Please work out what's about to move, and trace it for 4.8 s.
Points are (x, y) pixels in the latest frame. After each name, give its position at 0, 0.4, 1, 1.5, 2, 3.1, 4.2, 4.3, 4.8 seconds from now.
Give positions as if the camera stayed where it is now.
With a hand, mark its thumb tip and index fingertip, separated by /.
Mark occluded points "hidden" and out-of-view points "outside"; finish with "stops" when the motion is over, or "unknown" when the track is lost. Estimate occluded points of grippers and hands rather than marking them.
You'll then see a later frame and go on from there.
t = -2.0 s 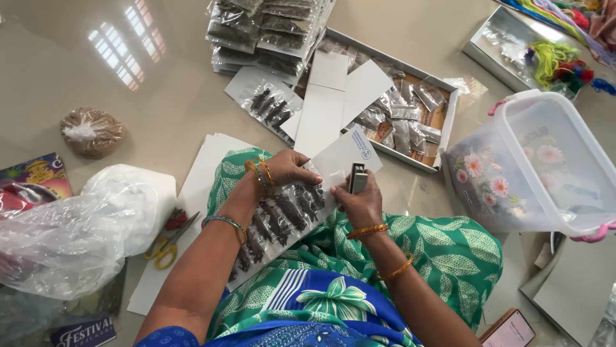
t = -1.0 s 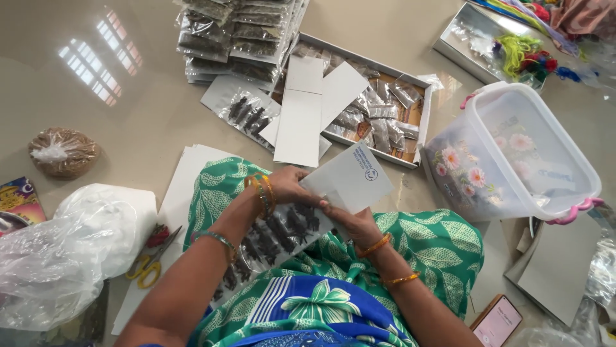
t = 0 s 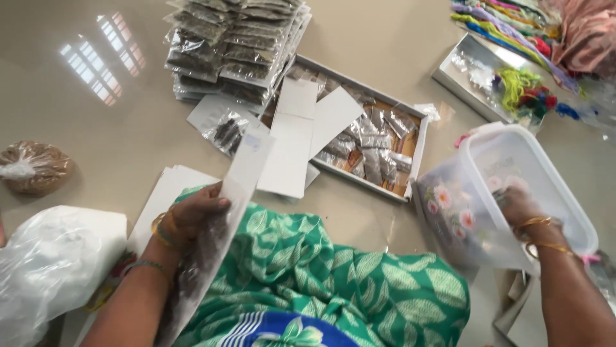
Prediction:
metal stapler: (501, 197) (516, 191) (551, 178) (376, 203) (332, 210) (301, 199) (329, 261) (330, 260) (338, 278)
stamped card of spice packets: (214, 236) (222, 229) (222, 246) (219, 247) (226, 265) (240, 261) (249, 262) stops
left hand: (226, 205)/(241, 198) (224, 198)/(238, 190) (232, 206)/(248, 198) (235, 206)/(252, 198) (253, 219)/(259, 211) (280, 228)/(282, 219) (286, 227)/(288, 220) stops
right hand: (492, 199)/(504, 190) (445, 197)/(445, 190) (526, 190)/(554, 185) (358, 216)/(372, 205) (337, 226)/(338, 203) (295, 220)/(303, 197) (315, 249)/(326, 235) (316, 244)/(330, 232) (325, 257)/(322, 257)

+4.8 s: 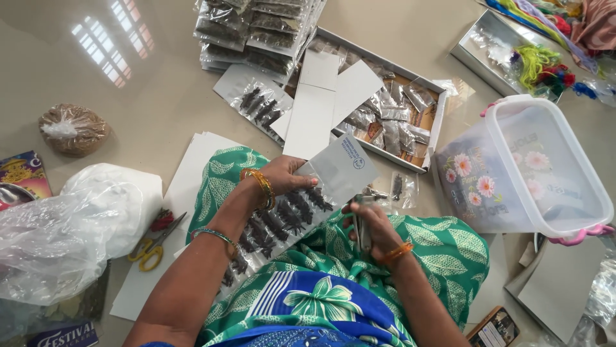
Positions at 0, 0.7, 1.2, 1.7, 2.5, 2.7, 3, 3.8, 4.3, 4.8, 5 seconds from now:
metal stapler: (363, 227) (398, 199) (417, 184) (438, 167) (340, 175) (338, 175) (335, 177) (360, 216) (350, 212) (365, 190) (360, 189)
stamped card of spice packets: (284, 214) (282, 231) (263, 225) (270, 226) (270, 224) (270, 222) (269, 220) (273, 221) (273, 225) (236, 235) (243, 237)
small clear spice packet: (319, 199) (316, 213) (292, 199) (287, 211) (307, 200) (307, 199) (306, 199) (304, 198) (308, 206) (312, 208) (313, 209)
small clear spice packet: (399, 187) (399, 187) (399, 187) (399, 153) (319, 195) (320, 193) (318, 193) (319, 191) (323, 201) (327, 203) (328, 204)
left hand: (316, 182)/(317, 175) (329, 200)/(325, 184) (301, 183)/(302, 172) (315, 169)/(312, 173) (324, 182)/(322, 175) (323, 177)/(323, 171) (323, 175)/(324, 168) (320, 171)/(321, 163) (328, 180)/(326, 170) (346, 204)/(342, 196) (341, 199)/(340, 197)
right hand: (352, 207)/(348, 210) (333, 203)/(330, 195) (415, 160)/(412, 166) (429, 156)/(428, 153) (334, 188)/(335, 167) (332, 186)/(336, 167) (331, 184)/(335, 168) (354, 200)/(344, 203) (343, 198)/(345, 212) (359, 202)/(373, 164) (360, 208)/(359, 176)

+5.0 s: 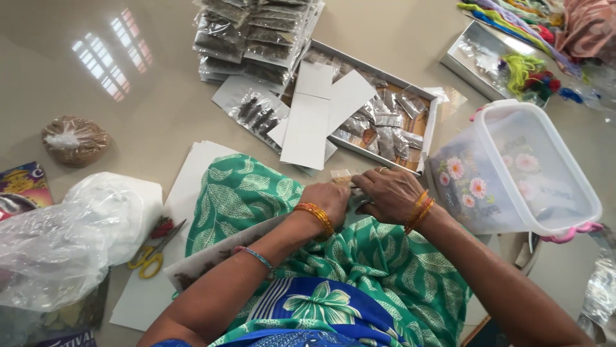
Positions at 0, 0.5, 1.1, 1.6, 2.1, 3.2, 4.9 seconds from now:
metal stapler: (358, 193) (381, 160) (353, 205) (362, 203) (361, 205) (361, 206) (351, 204)
stamped card of spice packets: (245, 241) (279, 232) (261, 224) (276, 223) (272, 224) (276, 217) (286, 213)
white card of spice packets: (257, 115) (257, 115) (257, 115) (257, 115) (257, 115) (257, 115) (250, 132)
small clear spice packet: (313, 213) (317, 215) (303, 205) (320, 197) (317, 199) (317, 199) (309, 209)
small clear spice packet: (329, 207) (332, 209) (316, 198) (332, 192) (329, 193) (329, 195) (320, 204)
left hand: (341, 203)/(339, 201) (294, 211)/(289, 192) (275, 243)/(270, 205) (155, 260)/(143, 247) (223, 250)/(212, 212) (276, 220)/(241, 205) (223, 125)/(220, 131)
right hand: (358, 211)/(357, 180) (364, 180)/(370, 167) (343, 195)/(341, 196) (355, 190)/(357, 189) (355, 191)/(357, 187) (355, 190)/(355, 188) (342, 195)/(341, 193)

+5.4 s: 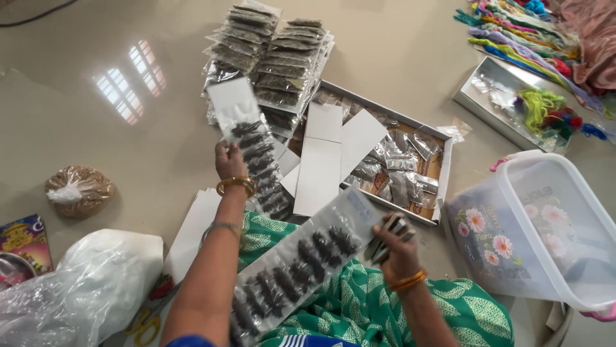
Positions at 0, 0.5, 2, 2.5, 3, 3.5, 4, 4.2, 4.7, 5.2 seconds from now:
metal stapler: (389, 238) (442, 158) (393, 259) (381, 263) (379, 257) (405, 248) (384, 231) (377, 230) (530, 203) (551, 195)
stamped card of spice packets: (298, 268) (339, 201) (172, 189) stops
white card of spice packets: (253, 154) (332, 191) hidden hidden hidden hidden hidden hidden hidden hidden
blank white card: (320, 159) (320, 159) (320, 159) (348, 163) (281, 153) (302, 147) (294, 151) (301, 153) (306, 149) (316, 135)
blank white card: (354, 141) (354, 141) (354, 141) (363, 142) (314, 157) (324, 161) stops
small clear spice packet: (327, 250) (359, 193) hidden hidden hidden hidden hidden hidden hidden hidden
small clear spice packet: (343, 241) (374, 177) hidden hidden hidden hidden hidden hidden hidden hidden
left hand: (232, 148)/(233, 151) (324, 166)/(329, 163) (248, 161)/(236, 157) (336, 199)/(311, 192) (229, 168)/(224, 155) (263, 204)/(241, 147) (263, 211)/(245, 159) (258, 208)/(246, 157) (262, 210)/(243, 157) (259, 212)/(240, 157)
right hand: (377, 230)/(383, 219) (410, 149)/(432, 140) (391, 237)/(389, 240) (376, 241)/(373, 245) (376, 237)/(372, 241) (410, 231)/(408, 234) (376, 243)/(388, 227) (375, 240)/(387, 229) (518, 211)/(531, 201) (493, 212)/(494, 203)

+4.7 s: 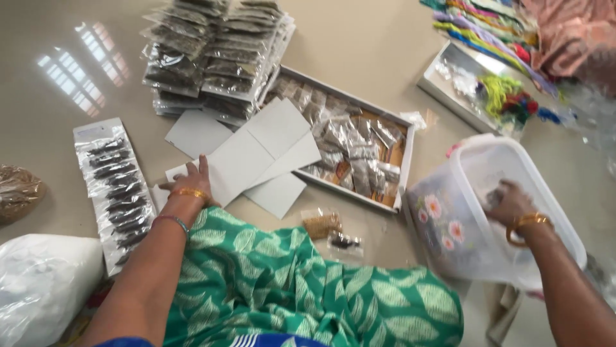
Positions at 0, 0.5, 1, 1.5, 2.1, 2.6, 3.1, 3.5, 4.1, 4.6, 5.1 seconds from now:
metal stapler: (495, 197) (514, 189) (536, 181) (379, 224) (445, 214) (491, 207) (482, 195) (419, 196) (335, 232) (350, 224) (361, 209)
blank white card: (250, 152) (253, 145) (248, 147) (254, 153) (248, 141) (235, 245) (213, 312) (205, 312) (205, 301) outside outside
bunch of small spice packets: hidden hidden hidden hidden hidden (493, 188) (464, 254) (344, 276) stops
left hand: (223, 211)/(201, 154) (219, 213)/(198, 154) (221, 209)/(204, 150) (223, 210)/(209, 152) (213, 197)/(198, 136) (186, 319)/(147, 240) outside/(100, 289) (139, 346)/(65, 309) (99, 334)/(88, 323) (127, 318)/(68, 291) (220, 304)/(198, 259)
right hand: (483, 204)/(496, 194) (461, 204)/(462, 195) (523, 190)/(536, 184) (380, 236)/(385, 210) (474, 230)/(485, 217) (483, 212)/(498, 205) (464, 207)/(478, 188) (400, 204)/(414, 198) (337, 246)/(338, 231) (347, 232)/(348, 220) (354, 216)/(359, 207)

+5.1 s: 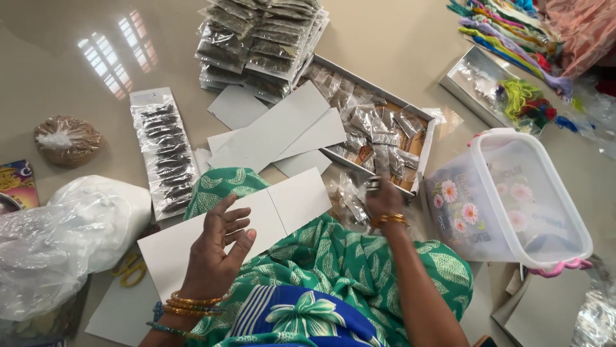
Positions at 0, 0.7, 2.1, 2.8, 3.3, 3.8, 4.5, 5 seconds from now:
metal stapler: (372, 186) (359, 212) (256, 209) (292, 262) (291, 239) (282, 245) (391, 207) (376, 171)
blank white card: (245, 231) (245, 231) (264, 210) (267, 204) (290, 204) (326, 178) (237, 215) (251, 212)
small clear spice packet: hidden (311, 212) (220, 234) (244, 223) (265, 230) (259, 241) (176, 263) (197, 252)
left hand: (254, 231)/(237, 195) (320, 204)/(318, 183) (226, 228)/(222, 227) (246, 211)/(245, 208) (267, 220)/(266, 218) (270, 220)/(270, 214) (191, 238)/(187, 235) (207, 228)/(205, 230)
right hand: (366, 192)/(371, 185) (338, 208)/(348, 201) (239, 223)/(250, 212) (287, 251)/(280, 250) (287, 222)/(281, 220) (278, 230)/(275, 220) (397, 217)/(402, 206) (369, 182)/(372, 172)

